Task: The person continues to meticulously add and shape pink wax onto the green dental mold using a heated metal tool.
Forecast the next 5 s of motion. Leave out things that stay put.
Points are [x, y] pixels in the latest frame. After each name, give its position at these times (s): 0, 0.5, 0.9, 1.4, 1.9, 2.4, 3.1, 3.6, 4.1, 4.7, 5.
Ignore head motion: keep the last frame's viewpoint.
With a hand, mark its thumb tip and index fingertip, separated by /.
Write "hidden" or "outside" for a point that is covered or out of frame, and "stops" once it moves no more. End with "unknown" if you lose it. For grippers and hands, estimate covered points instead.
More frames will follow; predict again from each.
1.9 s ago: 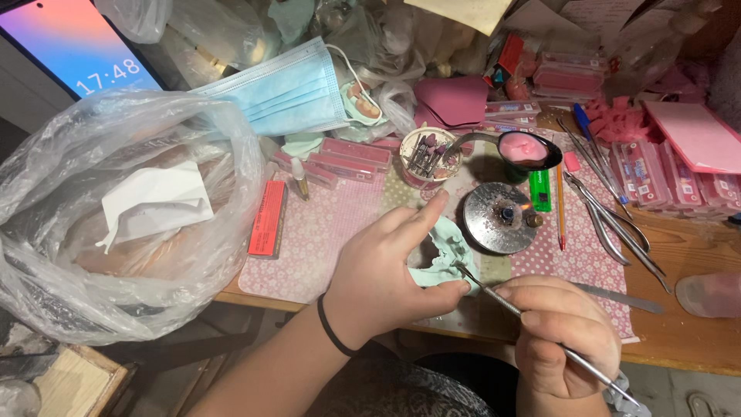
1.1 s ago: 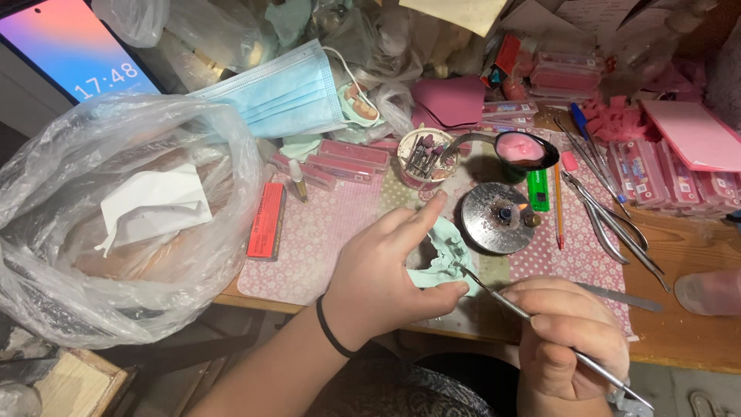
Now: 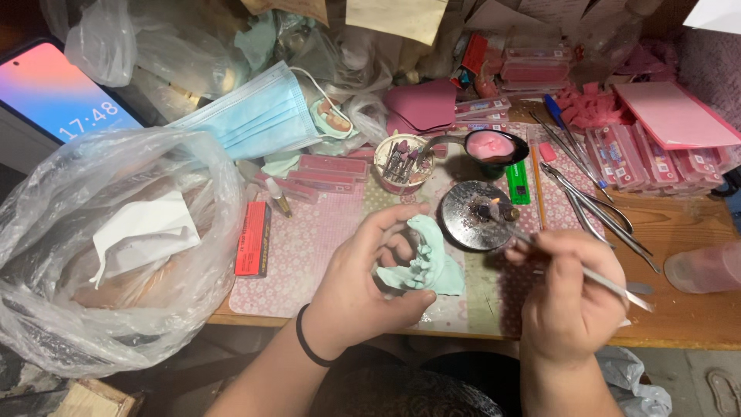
long thin metal wax tool: [570, 262] [516, 340] [511, 338] [511, 338] [512, 338] [526, 341] [575, 240] [524, 331] [524, 326] [589, 207] [575, 204]
left hand: [429, 299]/[420, 212] [427, 295]/[412, 210] [426, 292]/[412, 211] [428, 291]/[411, 210] [429, 290]/[409, 211] [432, 291]/[408, 212] [433, 287]/[400, 218] [432, 288]/[400, 201] [426, 287]/[409, 208] [423, 289]/[412, 217] [423, 292]/[413, 221]
right hand: [564, 255]/[545, 245] [509, 351]/[497, 327] [503, 356]/[490, 326] [507, 352]/[491, 330] [504, 354]/[490, 328] [537, 372]/[517, 334] [583, 235]/[564, 229] [525, 349]/[511, 321] [524, 348]/[515, 313] [574, 196]/[571, 185] [565, 196]/[561, 187]

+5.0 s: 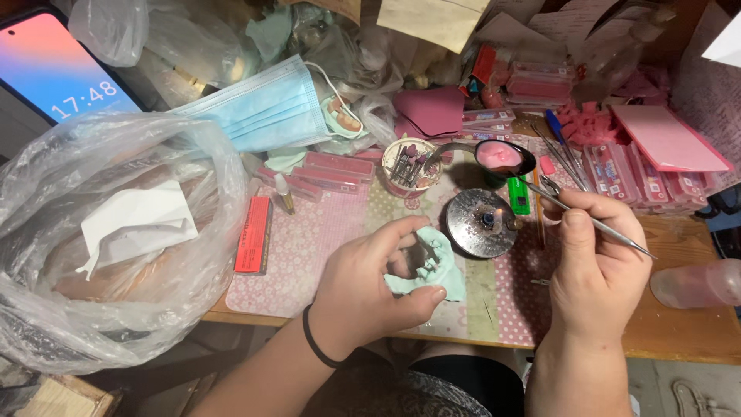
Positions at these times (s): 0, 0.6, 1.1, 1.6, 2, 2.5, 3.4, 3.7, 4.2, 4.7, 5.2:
long thin metal wax tool: [585, 217] [543, 313] [530, 311] [528, 311] [531, 307] [571, 245] [522, 313] [523, 315] [536, 324] [547, 331] [544, 338]
right hand: [576, 208]/[571, 199] [554, 339]/[536, 304] [537, 334]/[520, 301] [534, 333]/[517, 301] [539, 328]/[525, 297] [568, 233]/[560, 233] [524, 335]/[509, 304] [529, 339]/[511, 310] [539, 339]/[523, 311] [554, 358]/[530, 319] [548, 365]/[528, 324]

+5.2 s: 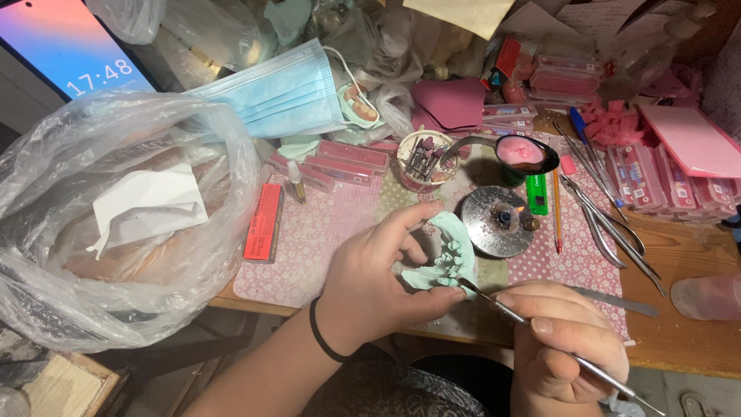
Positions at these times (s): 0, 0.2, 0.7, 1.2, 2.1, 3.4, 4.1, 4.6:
green horseshoe-shaped dental mold with teeth: [447, 256] [447, 256] [447, 256] [439, 253] [442, 295] [460, 267] [441, 257] [421, 245]
long thin metal wax tool: [559, 346] [560, 345] [561, 347] [613, 246] [529, 286] [582, 285] [637, 252] [601, 255]
left hand: [453, 299]/[438, 210] [455, 297]/[439, 210] [457, 298]/[438, 209] [443, 291]/[438, 204] [441, 325]/[452, 229] [434, 295]/[452, 217] [443, 292]/[431, 206] [437, 280]/[414, 207]
right hand: [564, 375]/[543, 330] [566, 376]/[547, 331] [569, 379]/[547, 333] [600, 238]/[593, 214] [467, 317]/[496, 300] [484, 299]/[539, 303] [552, 370]/[619, 223] [602, 266]/[605, 245]

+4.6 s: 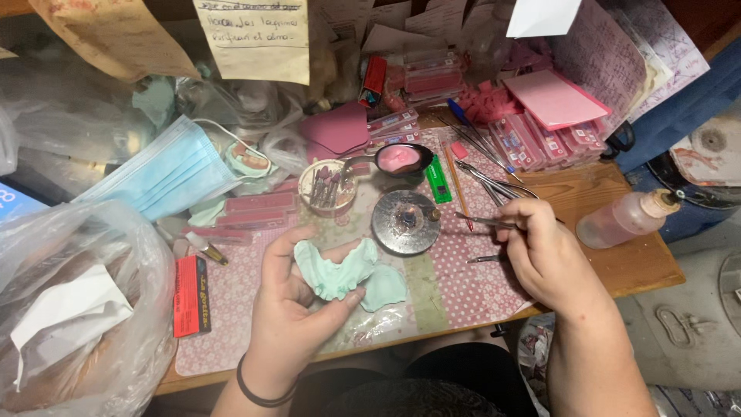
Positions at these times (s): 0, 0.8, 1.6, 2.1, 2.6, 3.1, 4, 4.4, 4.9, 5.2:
green horseshoe-shaped dental mold with teeth: [335, 271] [342, 269] [342, 275] [332, 286] [347, 290] [355, 285] stops
long thin metal wax tool: [505, 224] [492, 243] [481, 237] stops
flat metal scalpel: [486, 258] [486, 258] [439, 280] [374, 308] stops
left hand: [361, 298]/[316, 240] [361, 300]/[322, 236] [352, 302]/[323, 262] [340, 309]/[314, 276] [347, 308]/[332, 280] [361, 305]/[331, 265] [369, 297]/[334, 238] [369, 299]/[334, 252] [367, 301]/[329, 261] [367, 303]/[332, 265]
right hand: [514, 231]/[509, 213] [527, 270]/[513, 255] [460, 286]/[457, 262] [408, 309]/[403, 301] [408, 311]/[404, 308] [404, 306]/[401, 308] [402, 305]/[398, 306] [403, 308]/[400, 306] [400, 304]/[400, 311] [401, 305]/[406, 315]

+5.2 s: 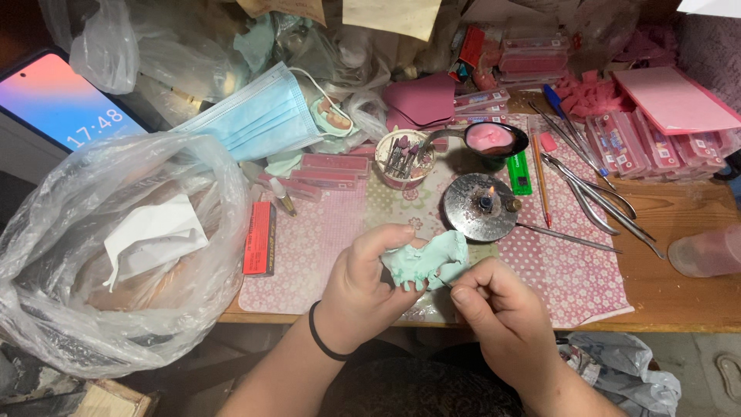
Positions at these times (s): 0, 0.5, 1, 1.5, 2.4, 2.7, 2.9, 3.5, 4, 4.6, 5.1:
green horseshoe-shaped dental mold with teeth: [423, 258] [423, 262] [424, 260] [430, 267] [428, 262] [426, 258] [427, 257] [419, 262] [421, 259] [379, 226] [363, 222]
flat metal scalpel: [446, 284] [442, 285] [442, 281] [462, 278] [440, 276] [439, 272] [444, 269] [437, 280] [449, 268] [536, 252] [593, 265]
rounded green dental mold: [450, 271] [450, 271] [450, 271] [450, 271] [450, 271] [450, 271] [450, 271] [450, 271] [450, 271] [450, 271] [433, 274]
left hand: [429, 280]/[404, 235] [418, 276]/[407, 236] [412, 268]/[408, 236] [419, 272]/[414, 249] [415, 267]/[418, 243] [413, 264]/[410, 238] [416, 267]/[407, 240] [419, 276]/[390, 247] [418, 274]/[399, 243] [405, 245]/[348, 180] [393, 239]/[326, 179]
right hand: [460, 289]/[462, 300] [453, 290]/[463, 308] [452, 286]/[464, 304] [468, 284]/[475, 299] [452, 285]/[465, 298] [453, 282]/[466, 295] [458, 282]/[468, 284] [449, 288]/[458, 307] [462, 280]/[470, 282] [538, 262]/[541, 255] [449, 278]/[447, 232]

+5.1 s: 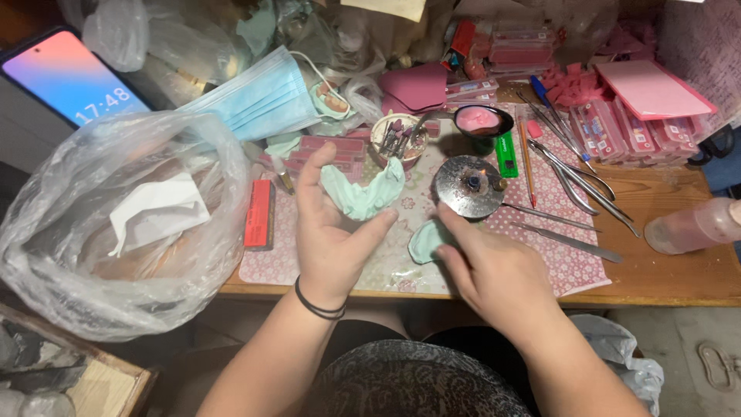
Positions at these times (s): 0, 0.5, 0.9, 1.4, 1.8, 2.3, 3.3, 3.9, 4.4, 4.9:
green horseshoe-shaped dental mold with teeth: [364, 193] [294, 251] [282, 260] [289, 257] [335, 241] [350, 242] [391, 202] [387, 204] [387, 204] hidden
rounded green dental mold: [428, 242] [360, 212] [343, 208] [343, 208] [343, 208] [343, 208] hidden [352, 218] [408, 253] [384, 259]
left hand: [391, 210]/[329, 152] [329, 263]/[248, 219] [317, 273]/[246, 232] [328, 273]/[254, 230] [359, 265]/[324, 204] [377, 271]/[340, 208] [396, 230]/[380, 166] [370, 231]/[339, 172] [429, 287]/[407, 240] [281, 231]/[247, 212]
right hand: [443, 253]/[442, 210] [354, 215]/[382, 200] [318, 316]/[335, 246] [422, 286]/[475, 220] [442, 292]/[506, 232] [726, 357]/[726, 361] [485, 257]/[494, 236] [492, 252]/[492, 243] [496, 245]/[500, 245] [284, 174]/[289, 170]

